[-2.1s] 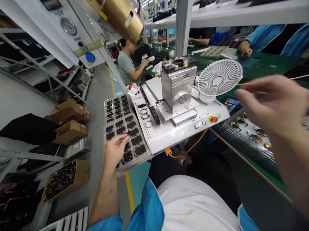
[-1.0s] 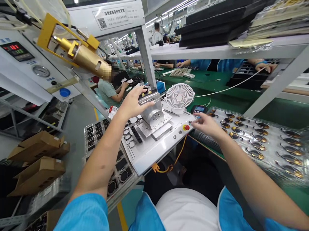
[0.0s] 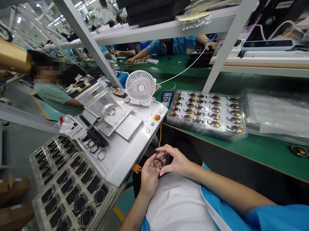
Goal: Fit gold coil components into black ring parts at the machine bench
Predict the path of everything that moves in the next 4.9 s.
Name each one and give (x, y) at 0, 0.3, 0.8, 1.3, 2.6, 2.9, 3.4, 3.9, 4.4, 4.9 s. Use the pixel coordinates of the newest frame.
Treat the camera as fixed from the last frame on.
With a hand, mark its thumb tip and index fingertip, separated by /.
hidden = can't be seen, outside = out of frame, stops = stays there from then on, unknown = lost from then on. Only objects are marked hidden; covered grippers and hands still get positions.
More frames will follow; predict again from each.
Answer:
black ring part: (158, 163) (154, 163) (151, 172) (153, 172) (160, 172) (161, 173) (159, 171) (147, 170) (149, 171) (149, 171)
round gold coil component: (180, 94) (180, 94) (175, 103) (170, 111) (147, 153) (152, 153) (155, 156) (146, 170) stops
left hand: (158, 168)/(156, 156) (155, 165)/(151, 155) (151, 175)/(148, 164) (154, 175)/(151, 162) (166, 180)/(157, 157) (168, 181)/(157, 160) (161, 178)/(161, 164) (151, 178)/(142, 162) (154, 181)/(143, 165) (154, 179)/(143, 167)
right hand: (160, 181)/(155, 153) (162, 125)/(162, 121) (175, 102)/(176, 98) (171, 112)/(166, 110) (150, 156)/(149, 151) (153, 153)/(155, 150) (153, 159)/(157, 156) (146, 173)/(154, 165) (148, 173)/(152, 163) (144, 176)/(154, 169)

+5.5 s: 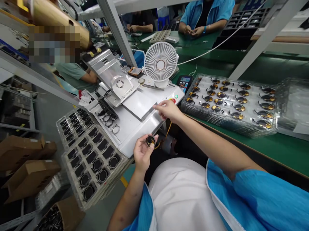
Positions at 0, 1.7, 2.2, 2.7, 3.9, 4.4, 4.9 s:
black ring part: (96, 50) (96, 50) (96, 50) (96, 50) (171, 82) (175, 108) (168, 141)
black ring part: (113, 162) (113, 162) (113, 162) (114, 166) (107, 59) (98, 53) (98, 53)
left hand: (153, 145)/(148, 136) (172, 147)/(169, 137) (134, 150)/(132, 144) (118, 168)/(117, 163) (118, 67)/(110, 62) (132, 123)/(122, 107) (166, 145)/(164, 136)
right hand: (149, 109)/(157, 109) (246, 136)/(246, 143) unknown

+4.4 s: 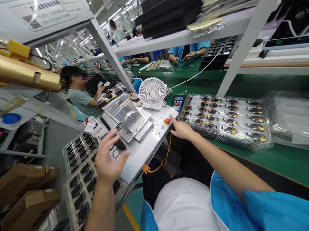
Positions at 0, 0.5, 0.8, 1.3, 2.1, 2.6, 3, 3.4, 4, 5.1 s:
black ring part: (172, 126) (167, 162) (163, 163) (157, 169) (154, 169) (155, 175) (167, 177) (165, 173) (156, 168) (156, 169)
round gold coil component: (188, 108) (188, 108) (188, 108) (187, 108) (156, 153) (146, 155) (160, 150) (162, 153) (158, 166) (156, 169)
left hand: (130, 148)/(121, 136) (165, 167)/(163, 156) (165, 166)/(160, 154) (159, 173)/(154, 162) (155, 176)/(154, 157) (161, 180)/(146, 159) (173, 183)/(161, 160) (169, 181)/(166, 163) (159, 178)/(152, 160) (160, 178)/(150, 163)
right hand: (171, 131)/(170, 116) (168, 171)/(162, 148) (172, 135)/(170, 128) (177, 107)/(177, 106) (156, 146)/(158, 147) (151, 136)/(155, 137) (156, 153)/(156, 150) (156, 159)/(160, 156) (153, 171)/(162, 165) (150, 174)/(160, 165)

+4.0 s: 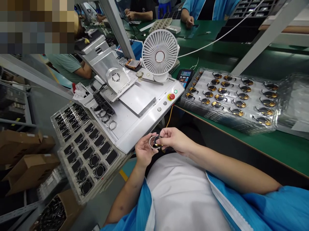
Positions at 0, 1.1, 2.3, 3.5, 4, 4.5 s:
black ring part: (154, 142) (154, 142) (149, 137) hidden hidden hidden
round gold coil component: (157, 140) (155, 142) (148, 138) hidden hidden hidden
left hand: (157, 151)/(150, 135) (158, 151)/(149, 137) (156, 141)/(142, 127) (162, 142)/(159, 131) (117, 152)/(111, 145) (95, 160)/(97, 159)
right hand: (153, 144)/(161, 140) (149, 147)/(159, 140) (147, 133)/(156, 134) (283, 126)/(285, 132) unknown

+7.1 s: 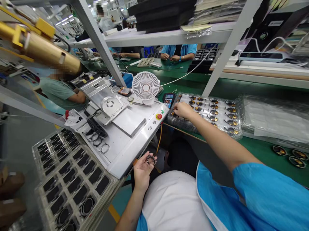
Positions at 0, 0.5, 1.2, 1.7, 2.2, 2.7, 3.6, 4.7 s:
black ring part: (151, 160) (148, 163) (149, 165) (145, 173) (156, 169) (155, 165) (147, 164) (139, 155)
round gold coil component: (176, 110) (168, 121) (149, 148) (134, 153) (149, 147) (151, 149) (147, 163) (139, 155)
left hand: (151, 164)/(148, 153) (150, 169)/(145, 157) (149, 173)/(149, 151) (151, 180)/(136, 156) (163, 180)/(152, 156) (160, 176)/(154, 157) (150, 175)/(141, 159) (144, 161)/(135, 152)

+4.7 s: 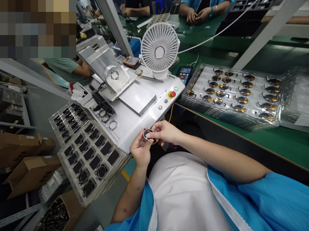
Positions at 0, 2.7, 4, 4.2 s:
black ring part: (72, 33) (72, 33) (183, 79) (186, 91)
black ring part: (101, 171) (99, 174) (93, 38) (92, 36)
left hand: (152, 140)/(143, 131) (101, 175)/(102, 173) (109, 57)/(100, 47) (116, 61)/(102, 43)
right hand: (143, 137)/(153, 132) (169, 64)/(174, 61) (181, 85)/(184, 80) (177, 95)/(179, 85)

